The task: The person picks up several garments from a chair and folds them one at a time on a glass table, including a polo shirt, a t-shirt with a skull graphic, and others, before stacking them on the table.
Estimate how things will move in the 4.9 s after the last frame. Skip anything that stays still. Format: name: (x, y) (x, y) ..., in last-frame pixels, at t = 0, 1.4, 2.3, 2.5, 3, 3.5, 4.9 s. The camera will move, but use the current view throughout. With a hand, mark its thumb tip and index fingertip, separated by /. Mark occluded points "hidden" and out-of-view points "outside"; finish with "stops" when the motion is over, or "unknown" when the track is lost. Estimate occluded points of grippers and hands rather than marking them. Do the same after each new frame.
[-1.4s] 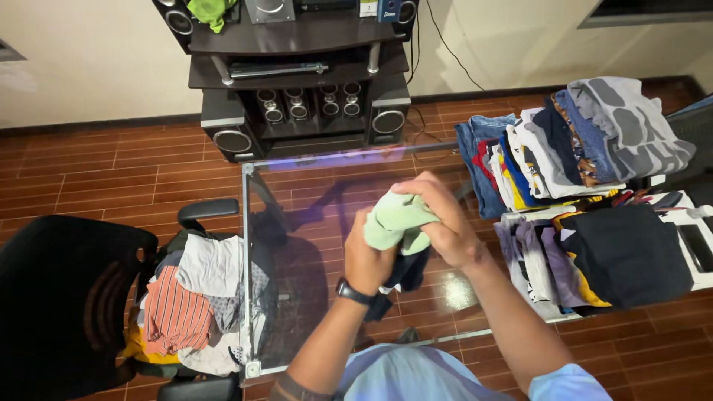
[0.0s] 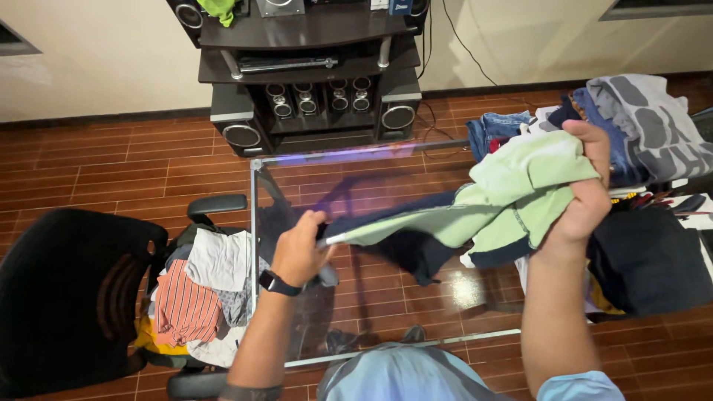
navy, light green and white shirt: (468, 212) (382, 156) (369, 220) (368, 209) (364, 208) (364, 212) (372, 237)
left hand: (321, 240)/(328, 224) (258, 226)/(263, 216) (270, 303)/(275, 295) (264, 273)/(267, 266) (302, 272)/(282, 258) (278, 199)/(264, 189) (288, 245)/(268, 255)
right hand: (566, 168)/(567, 130) (505, 188)/(508, 158) (480, 275)/(468, 270) (473, 225)/(460, 215) (447, 231)/(456, 220) (417, 165)/(416, 163) (448, 260)/(450, 241)

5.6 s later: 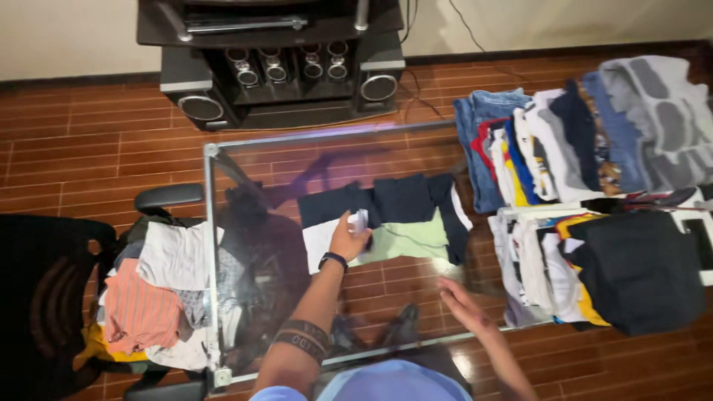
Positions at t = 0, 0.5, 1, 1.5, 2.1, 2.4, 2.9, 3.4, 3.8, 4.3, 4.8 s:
navy, light green and white shirt: (384, 223) (383, 220) (426, 220) (401, 241) (426, 254) (464, 253) (659, 266) (636, 271) (614, 265) stops
left hand: (362, 229)/(346, 211) (330, 219)/(321, 220) (449, 200)/(436, 189) (391, 230)/(377, 216) (387, 257)/(380, 239) (428, 250)/(418, 229) (620, 272)/(586, 241) (630, 267)/(597, 218) (662, 303)/(640, 244) (655, 300)/(630, 241) (564, 267)/(548, 235)
right hand: (445, 289)/(435, 280) (476, 294)/(467, 281) (442, 277)/(430, 278) (421, 257)/(430, 250) (473, 242)/(466, 237) (521, 247)/(514, 220) outside (676, 258)/(712, 224) (642, 240)/(641, 220) (640, 238)/(639, 218) (587, 257)/(598, 221)

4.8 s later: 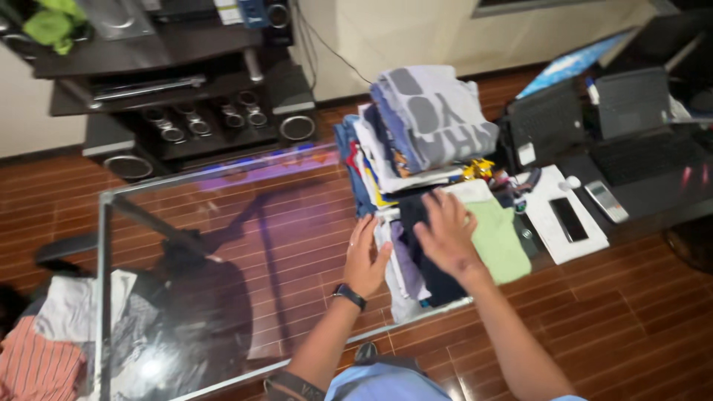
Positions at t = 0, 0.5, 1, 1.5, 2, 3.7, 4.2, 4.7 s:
white skull graphic t-shirt: (84, 305) (84, 305) (84, 305) (84, 305) (84, 305) outside (95, 280) (185, 255)
left hand: (386, 243)/(376, 219) (271, 269)/(279, 259) (199, 291)/(200, 280) (161, 294)/(165, 287) (114, 307)/(114, 308) outside (42, 291)/(85, 280) (92, 262)/(111, 246)
right hand: (414, 233)/(418, 201) (287, 284)/(278, 264) (201, 309)/(194, 292) (200, 315)/(204, 303) (180, 322)/(184, 312) (150, 274)/(112, 270) (87, 253)/(87, 244) (253, 273)/(255, 250)

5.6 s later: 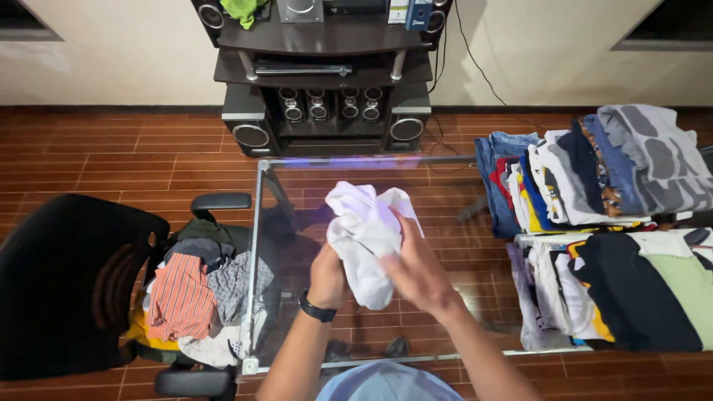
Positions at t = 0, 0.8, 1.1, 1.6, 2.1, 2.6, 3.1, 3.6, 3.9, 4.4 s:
white skull graphic t-shirt: (368, 239) (367, 231) (383, 224) (380, 253) (391, 249) (434, 233) (430, 238) (453, 236) (403, 222) (433, 112)
left hand: (345, 232)/(358, 222) (255, 169)/(245, 154) (321, 148)/(302, 136) (394, 226)/(398, 220) (411, 252)/(401, 223) (389, 240)/(389, 238) (367, 249)/(367, 242) (339, 271)/(326, 261) (279, 243)/(270, 236) (218, 163)/(217, 159)
right hand: (379, 252)/(392, 211) (520, 234)/(506, 209) (459, 235)/(445, 246) (420, 239)/(420, 204) (434, 217)/(420, 206) (481, 187)/(466, 172) (506, 199)/(491, 182) (540, 199)/(521, 186) (511, 145)/(504, 132) (577, 87)/(580, 68)

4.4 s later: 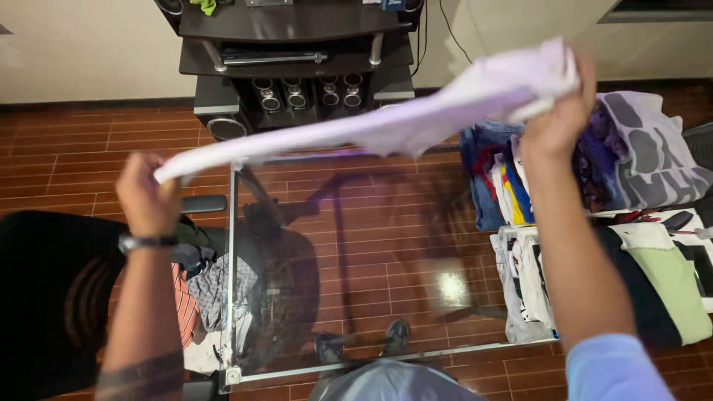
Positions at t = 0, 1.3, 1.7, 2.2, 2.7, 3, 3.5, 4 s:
white skull graphic t-shirt: (401, 120) (349, 219) (345, 218) (350, 223) (350, 231) (349, 243) (357, 243) (389, 235)
left hand: (176, 180)/(173, 177) (250, 261)/(245, 259) (268, 274)/(255, 259) (261, 198)/(242, 185) (257, 216)/(252, 211) (256, 255)/(252, 244) (270, 246)/(253, 243) (366, 230)/(357, 222)
right hand: (554, 89)/(557, 68) (438, 238)/(435, 221) (423, 248)/(423, 235) (403, 179)/(401, 158) (412, 197)/(412, 191) (420, 241)/(417, 229) (412, 303)/(401, 287) (428, 288)/(422, 277)

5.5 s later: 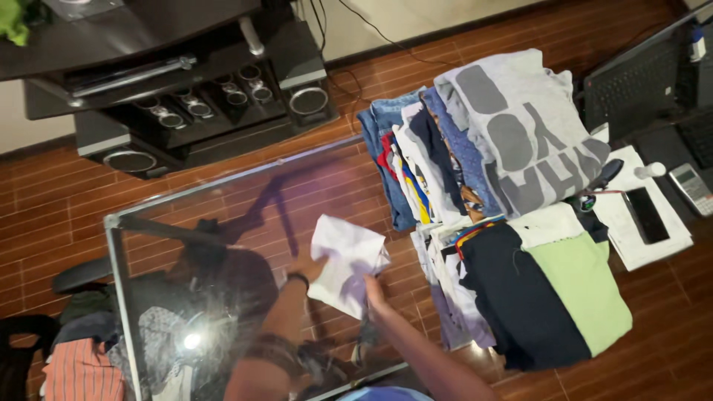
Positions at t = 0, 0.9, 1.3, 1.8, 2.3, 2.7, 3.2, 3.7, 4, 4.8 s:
white skull graphic t-shirt: (348, 265) (356, 287) (477, 291) (526, 273) (526, 273) (526, 273) (526, 273) hidden hidden hidden
left hand: (331, 259)/(311, 250) (314, 318)/(309, 293) (436, 360)/(426, 321) (443, 305)/(438, 298) (352, 314)/(335, 298) (333, 333)/(306, 311) (217, 374)/(206, 359) (167, 394)/(166, 387) (145, 389)/(151, 383) (157, 363)/(157, 357)
right hand: (358, 269)/(364, 272) (410, 298)/(405, 261) (582, 303)/(562, 252) (574, 264)/(599, 223) (513, 265)/(525, 227) (411, 321)/(410, 276) (273, 368)/(258, 349) (242, 380)/(232, 369) (220, 388)/(220, 371) (221, 376)/(220, 364)

